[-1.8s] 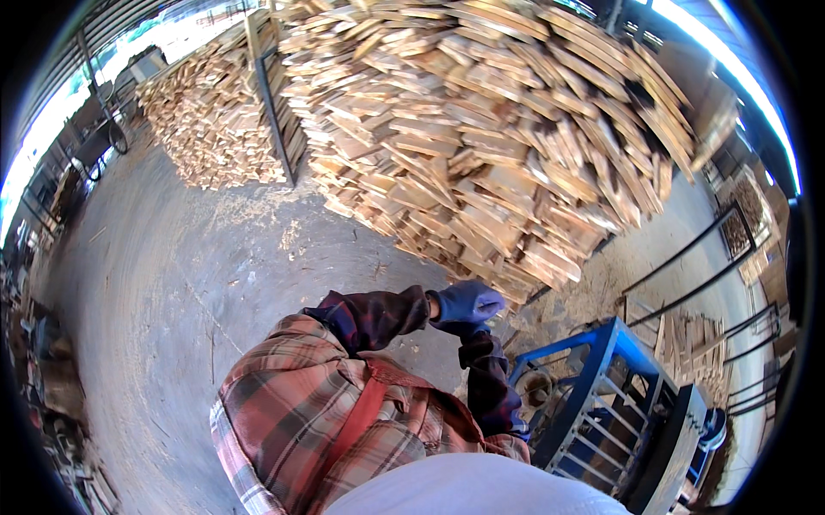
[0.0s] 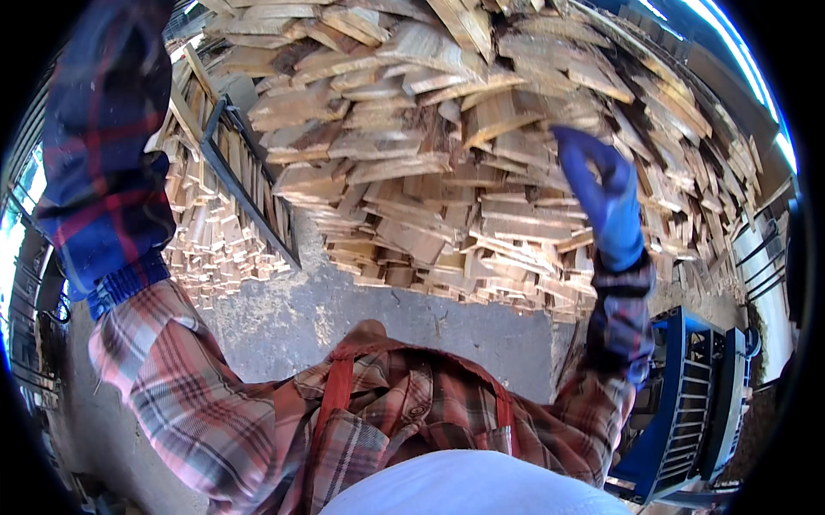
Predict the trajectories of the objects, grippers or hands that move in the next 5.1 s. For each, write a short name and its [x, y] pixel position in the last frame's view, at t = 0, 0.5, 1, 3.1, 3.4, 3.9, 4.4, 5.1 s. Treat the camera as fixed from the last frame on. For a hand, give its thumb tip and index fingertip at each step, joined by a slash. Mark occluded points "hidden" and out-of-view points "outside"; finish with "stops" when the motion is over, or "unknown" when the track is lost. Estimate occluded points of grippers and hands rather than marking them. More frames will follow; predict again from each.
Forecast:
stack of wooden slabs: hidden hidden hidden hidden [561, 13] [569, 86] [544, 86] [552, 238]
right hand: [567, 157]/[571, 128] [641, 39]/[639, 7] outside [537, 5]/outside [584, 31]/outside [609, 148]/[625, 83] [643, 87]/[612, 60] [601, 291]/[586, 275]

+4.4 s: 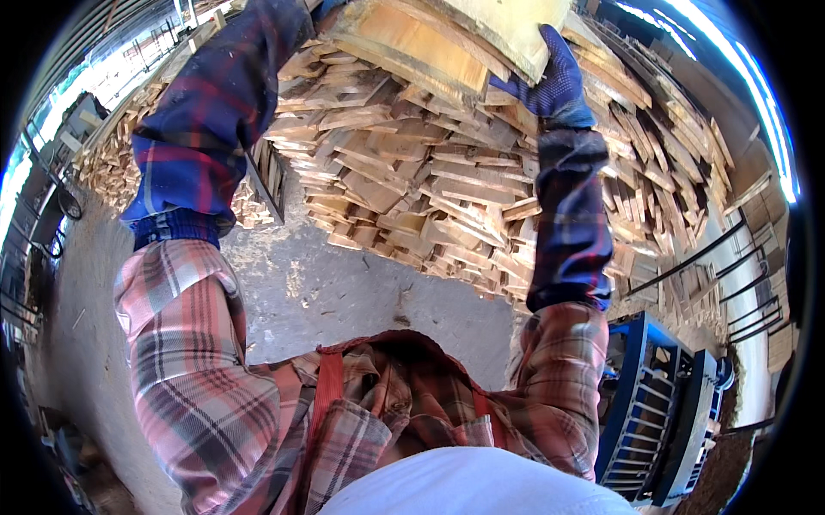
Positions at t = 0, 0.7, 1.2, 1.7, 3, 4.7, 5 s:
stack of wooden slabs: [438, 39] [470, 177] [481, 342] [627, 377] hidden hidden hidden
pale yellow wooden slab: hidden hidden hidden hidden [685, 440] [650, 424] [653, 420]
left hand: outside [390, 85]/[413, 92] [446, 305]/[455, 311] [617, 343]/[616, 350] [679, 413]/[682, 414] [638, 399]/[638, 392] [644, 391]/[644, 387]
right hand: [540, 38]/[526, 25] [519, 234]/[507, 220] [505, 417]/[510, 387] [622, 438]/[626, 422] [655, 457]/[651, 455] [621, 438]/[631, 444] [619, 427]/[633, 435]

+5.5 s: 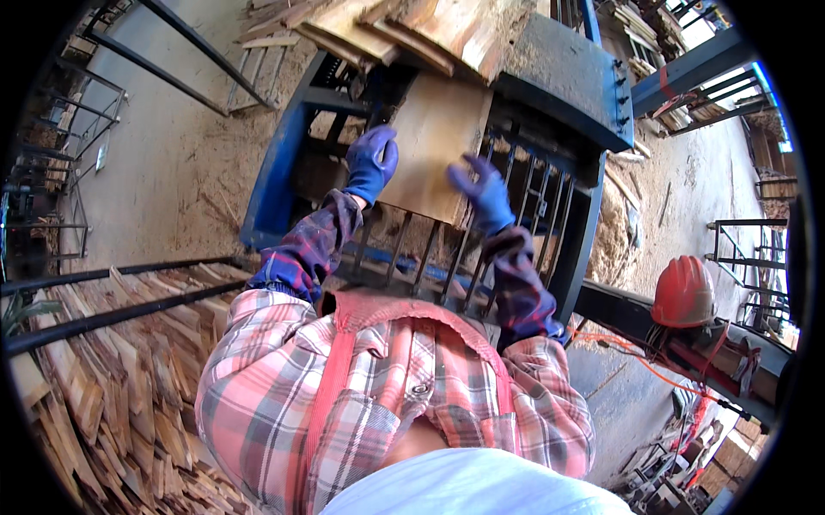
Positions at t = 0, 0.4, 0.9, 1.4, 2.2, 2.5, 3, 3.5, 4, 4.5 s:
pale yellow wooden slab: [436, 144] [454, 112] hidden hidden hidden hidden hidden hidden hidden hidden
wide wooden slab with rough bark edge: [462, 28] [503, 28] [527, 217] [464, 251] [480, 178] [489, 144] [496, 148] [503, 154] stops
narrow wooden slab with dark bark edges: [393, 26] [393, 26] hidden hidden hidden [449, 31] [499, 96] [508, 233] [601, 178] hidden
left hand: [391, 141]/[393, 132] [433, 49]/[428, 36] [463, 224]/[455, 209] [405, 251]/[397, 234] [430, 184]/[417, 173] [461, 99]/[470, 65] [511, 173]/[518, 153] [457, 264]/[453, 253] [552, 323]/[561, 251] unknown
right hand: [447, 174]/[458, 153] [512, 86]/[504, 87] [517, 292]/[516, 282] [455, 324]/[497, 289] [471, 246]/[499, 217] [492, 198]/[518, 168] [534, 153]/[506, 143] [524, 284]/[507, 272] [569, 203]/[542, 187] [639, 18]/[636, 4]

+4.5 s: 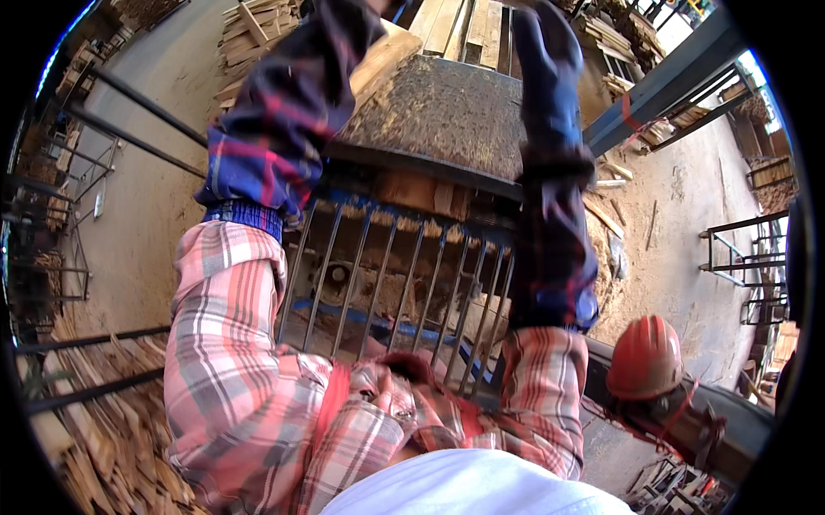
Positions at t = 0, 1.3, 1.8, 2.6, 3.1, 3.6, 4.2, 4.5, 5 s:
narrow wooden slab with dark bark edges: hidden hidden hidden hidden [478, 109] [521, 211] [551, 321] [546, 327] [549, 316]
left hand: outside outside outside [408, 24]/[390, 22] [417, 127]/[425, 119] [317, 330]/[315, 328] [301, 257]/[287, 243] [301, 262]/[298, 245] [335, 253]/[331, 247]
right hand: [524, 20]/[531, 4] [528, 161]/[546, 147] [522, 158]/[542, 144] [522, 166]/[547, 148] [530, 199]/[507, 178] [534, 277]/[528, 268] [540, 391]/[528, 380] [521, 391]/[532, 384] [514, 392]/[540, 380]

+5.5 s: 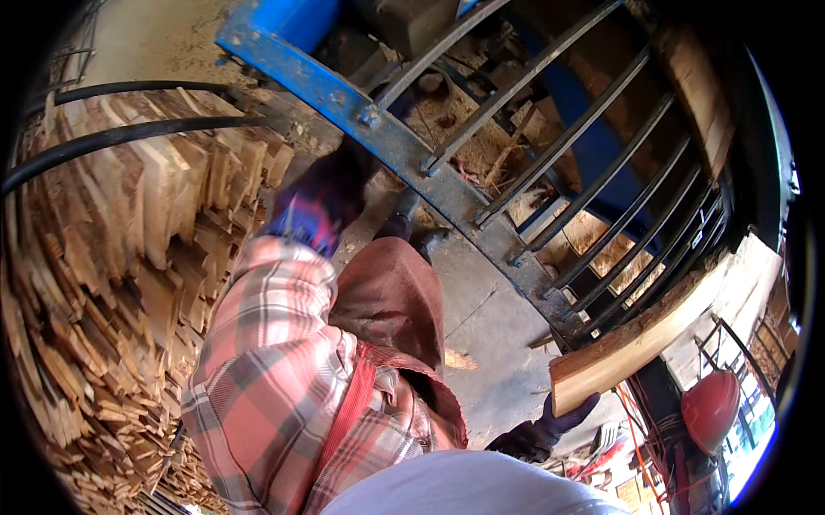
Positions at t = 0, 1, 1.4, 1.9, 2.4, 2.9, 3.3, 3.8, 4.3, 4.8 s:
narrow wooden slab with dark bark edges: [651, 328] [636, 346] [646, 348] [619, 311] [648, 296] [648, 171] [670, 181] [678, 118] hidden hidden
left hand: [383, 70]/[380, 64] [373, 65]/[386, 67] [419, 60]/[421, 60] [442, 162]/[447, 172] [588, 307]/[575, 285] [581, 166]/[559, 116] [596, 186]/[599, 145] unknown
right hand: [590, 395]/[589, 375] [590, 405]/[574, 378] [597, 410]/[576, 384] [586, 371]/[573, 351] [601, 345]/[603, 325] [551, 266]/[625, 242] [580, 252]/[638, 235] [644, 169]/[686, 152] [700, 134]/[684, 111] [616, 250]/[600, 226]

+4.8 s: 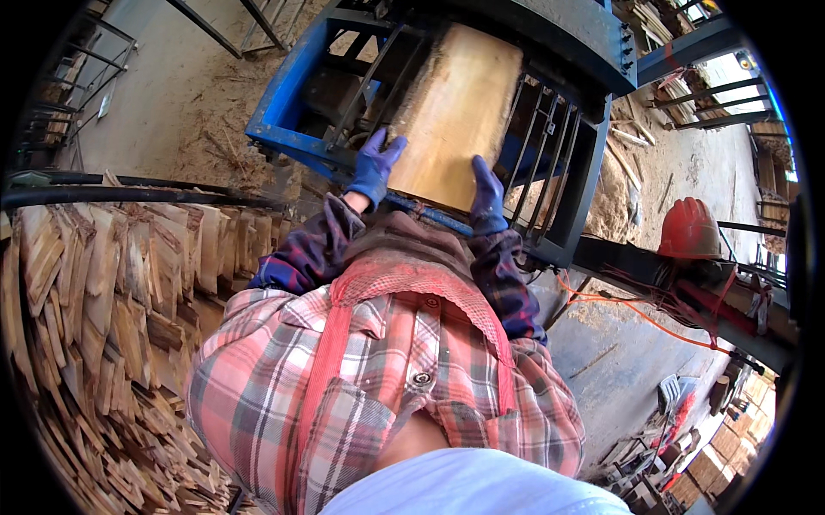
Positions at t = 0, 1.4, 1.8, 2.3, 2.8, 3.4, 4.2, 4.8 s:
wide grained wooden slab with bark edges: hidden outside [459, 111] [460, 103] [484, 67] hidden hidden hidden
left hand: [403, 139]/[398, 132] [449, 80]/[456, 83] [395, 128]/[393, 124] [398, 116]/[393, 110] [438, 70]/[434, 71] [251, 201]/[248, 198] [121, 401]/[108, 402] unknown
right hand: [474, 158]/[467, 157] [471, 51]/[457, 51] [479, 162]/[470, 157] [442, 194]/[477, 156] [467, 135]/[494, 108] [287, 246]/[282, 231] [110, 334]/[90, 317] unknown

